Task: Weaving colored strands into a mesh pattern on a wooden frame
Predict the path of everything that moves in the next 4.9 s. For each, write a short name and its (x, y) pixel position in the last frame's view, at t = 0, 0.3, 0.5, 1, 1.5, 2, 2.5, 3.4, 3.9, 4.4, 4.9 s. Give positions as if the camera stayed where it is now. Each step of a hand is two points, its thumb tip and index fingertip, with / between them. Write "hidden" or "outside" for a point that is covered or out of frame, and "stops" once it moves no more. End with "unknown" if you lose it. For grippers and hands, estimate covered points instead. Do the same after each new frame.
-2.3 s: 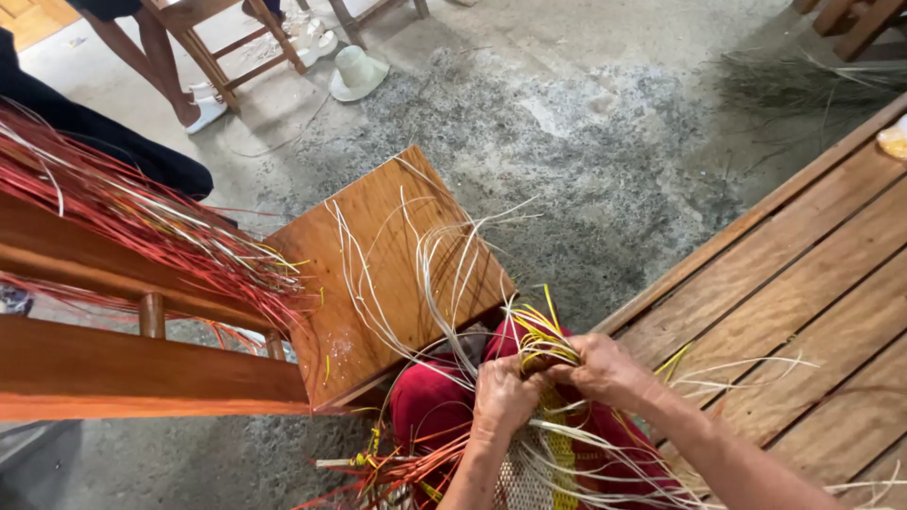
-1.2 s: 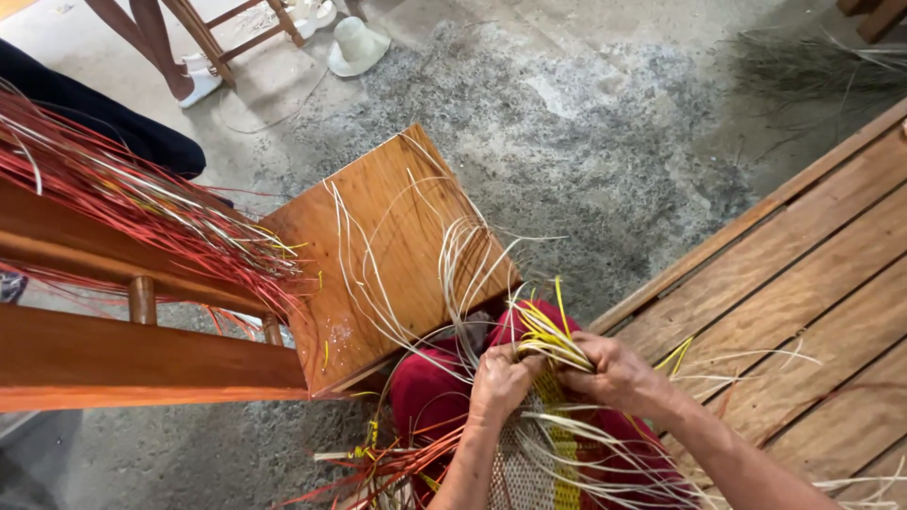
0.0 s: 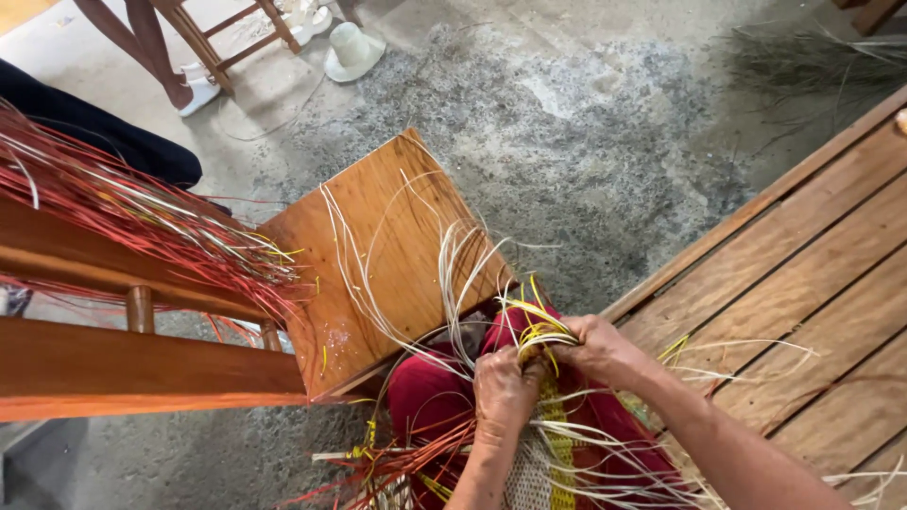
woven white and yellow mesh: (539, 460) (538, 459) (536, 457) (536, 457) (539, 459) (536, 458) (532, 457) (521, 445) stops
bunch of yellow and white strands: (541, 330) (538, 324) (547, 327) (552, 330) (550, 339) (541, 319) (532, 331) (519, 291) (383, 271) (435, 260) (435, 260)
left hand: (538, 363)/(530, 366) (541, 361)/(542, 351) (540, 356)/(538, 350) (547, 356)/(532, 363) (541, 359)/(531, 357) (546, 356)/(532, 352) (544, 345)/(536, 347) (472, 270)/(456, 290) (243, 158)/(238, 188) (456, 413)/(457, 411) (475, 410)/(469, 407)
right hand: (542, 351)/(535, 354) (536, 343)/(546, 349) (554, 359)/(550, 358) (561, 362)/(556, 350) (581, 372)/(586, 378) (530, 326)/(542, 338) (556, 333)/(517, 332) (573, 411)/(557, 369) (577, 420)/(563, 374) (567, 440)/(566, 372) (783, 485)/(775, 489)

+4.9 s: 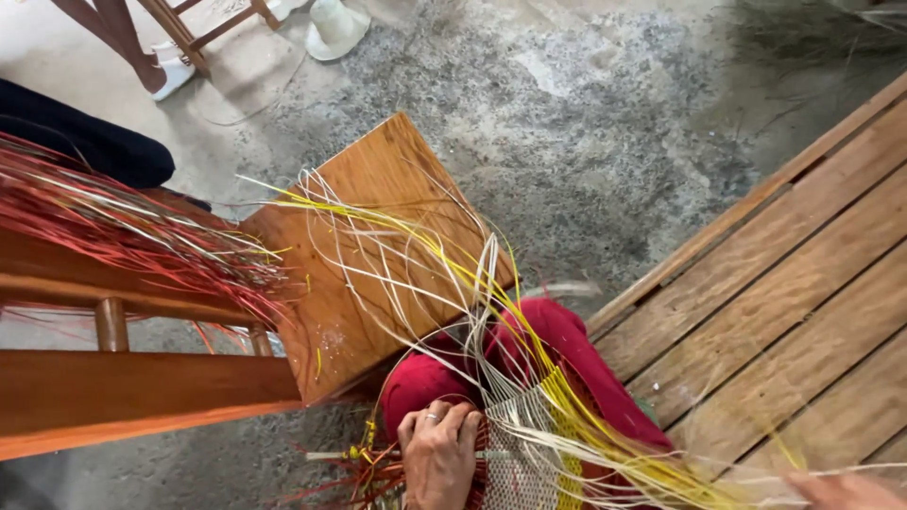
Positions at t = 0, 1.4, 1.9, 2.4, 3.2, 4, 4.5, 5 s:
bunch of yellow and white strands: (442, 261) (442, 261) (442, 261) (442, 261) (442, 261) (481, 274) (409, 276) (404, 307)
single red strand: hidden (572, 355) (566, 352) (566, 350) (566, 348) (561, 340) (547, 301) (581, 299)
left hand: (479, 414)/(473, 410) (478, 422)/(478, 421) (507, 405)/(491, 404) (500, 402)/(492, 401) (514, 405)/(508, 401) (552, 377)/(527, 361) (338, 206)/(331, 214) (325, 294)/(255, 277)
right hand: (792, 475)/(782, 478) (578, 363)/(577, 376) (576, 361)/(574, 375) (575, 360)/(577, 376) (573, 362)/(578, 376) (567, 368)/(558, 368) (570, 374)/(562, 358) (585, 361)/(568, 368)

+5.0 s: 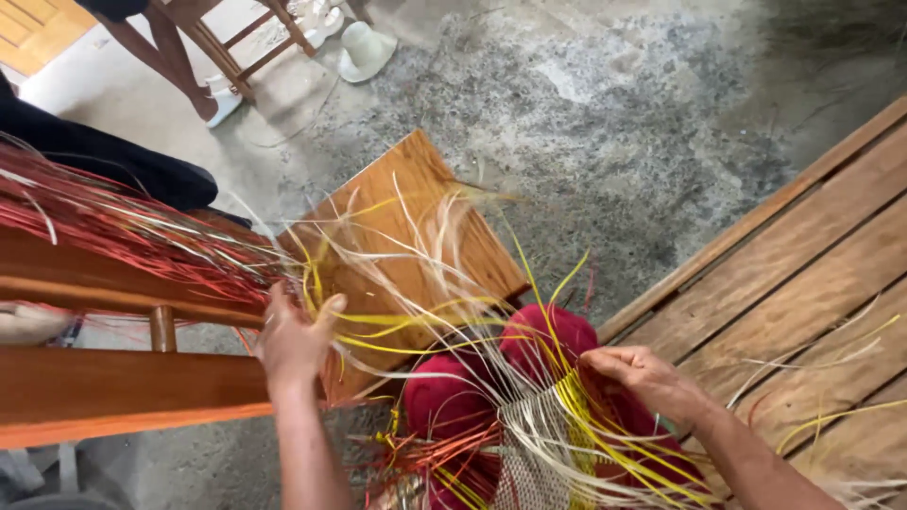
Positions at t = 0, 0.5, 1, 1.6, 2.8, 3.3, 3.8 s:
bunch of yellow and white strands: (418, 309) (428, 308) (429, 295) (426, 286) stops
single red strand: (587, 300) (572, 298) (569, 289) (575, 298) (566, 297) (560, 260) (565, 308)
left hand: (341, 297)/(281, 283) (414, 401)/(428, 393) (494, 458)/(509, 478) (489, 411)/(484, 409) (482, 419)/(487, 412) stops
right hand: (591, 361)/(575, 368) (584, 369)/(571, 356) (581, 369)/(569, 357) (586, 374)/(574, 358) (563, 346)/(562, 347) (578, 310)/(573, 310) (574, 365)/(564, 357)

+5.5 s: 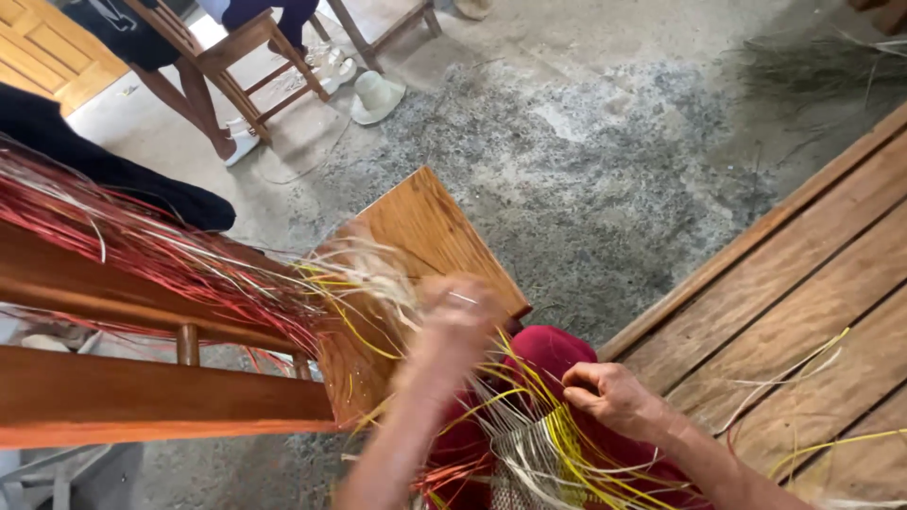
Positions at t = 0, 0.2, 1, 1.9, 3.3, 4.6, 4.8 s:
woven white and yellow mesh: (536, 462) (538, 463) (542, 464) (551, 476) (536, 444) (535, 446) (560, 487)
bunch of yellow and white strands: (397, 300) (420, 303) (429, 295) stops
single red strand: (563, 380) (562, 378) (560, 368) (592, 371) (708, 349) (736, 318) (682, 354)
left hand: (450, 298)/(445, 300) (567, 376)/(558, 379) (548, 364)/(554, 358) (567, 376)/(556, 361) (626, 479)/(623, 453) (616, 474)/(619, 452) (581, 417)/(593, 407)
right hand: (566, 394)/(564, 391) (569, 395)/(567, 392) (558, 385)/(539, 352) (604, 351)/(596, 332) (601, 372)/(628, 404) (882, 204)/(863, 252) (719, 331)/(743, 354)

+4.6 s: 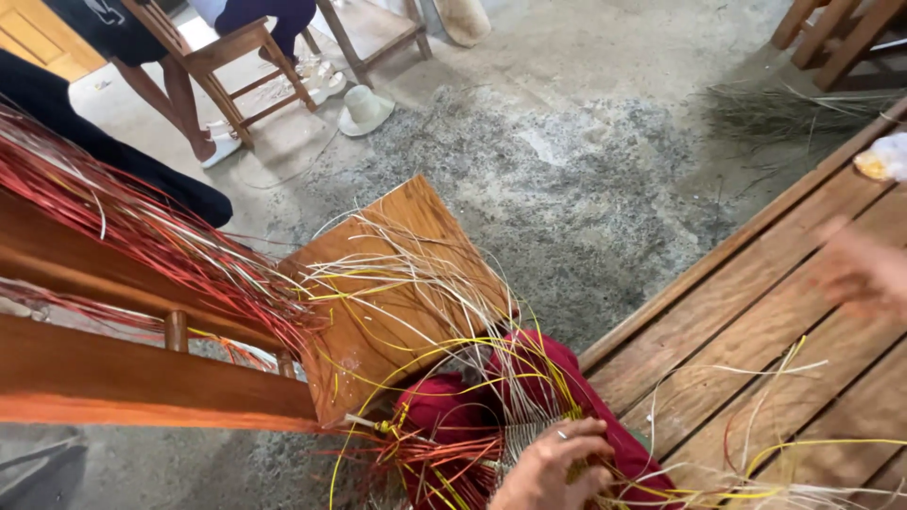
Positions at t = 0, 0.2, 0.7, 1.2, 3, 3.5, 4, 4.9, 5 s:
woven white and yellow mesh: (530, 445) (554, 485) (560, 478) (555, 481) (556, 480) (558, 484) (552, 483) (558, 484) (559, 485)
single red strand: (709, 333) (663, 363) (629, 317) (619, 304) (659, 356) (737, 343) (529, 290) (580, 387) (573, 377)
left hand: (608, 470)/(610, 450) (574, 417)/(585, 407) (584, 403)/(582, 396) (580, 406)/(575, 397) (603, 411)/(568, 394) (599, 416)/(587, 408) (575, 401)/(577, 395) (567, 394)/(551, 389) (571, 397)/(551, 392)
right hand: (833, 232)/(818, 275) (697, 341)/(718, 363) (577, 377)/(589, 395) (591, 386)/(593, 401) (738, 301)/(723, 294) (865, 297)/(888, 272) (562, 353)/(553, 358) (581, 396)/(579, 393) (593, 383)/(588, 384)

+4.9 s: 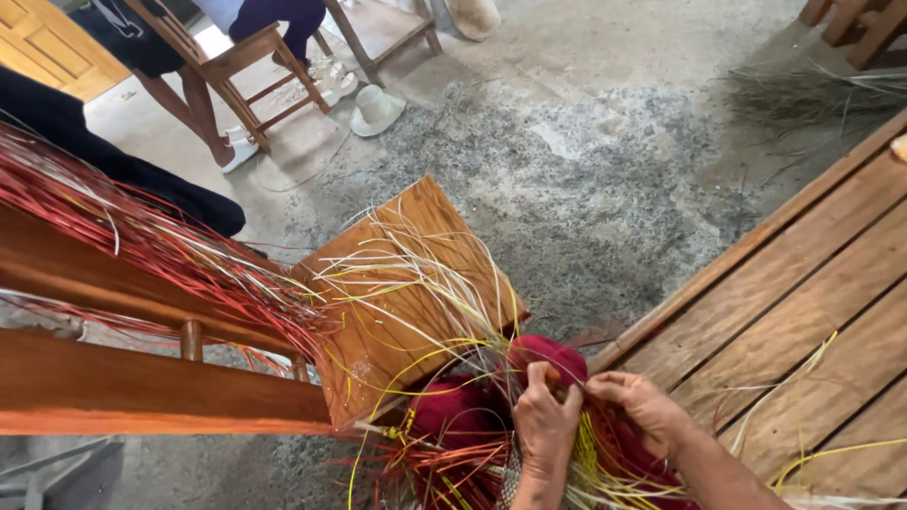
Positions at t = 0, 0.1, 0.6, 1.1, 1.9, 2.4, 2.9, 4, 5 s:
woven white and yellow mesh: (564, 476) (565, 477) (564, 477) (564, 481) (563, 488) (559, 489) (551, 489) (547, 461) (549, 465)
single red strand: (587, 380) (579, 370) (703, 342) (674, 364) (625, 402) (597, 389) (704, 343) (598, 408) (615, 411)
left hand: (574, 387)/(557, 382) (577, 390)/(557, 385) (600, 415)/(583, 401) (595, 399)/(580, 396) (577, 398)/(575, 396) (574, 396)/(552, 394) (594, 413)/(575, 406) (495, 433)/(490, 436) (493, 444)/(489, 446)
right hand: (588, 388)/(586, 386) (600, 375)/(595, 377) (862, 261)/(862, 260) (523, 433)/(517, 449) (583, 389)/(587, 408) (606, 364)/(599, 367) (867, 255)/(868, 227) (576, 383)/(561, 369) (574, 376)/(569, 381)

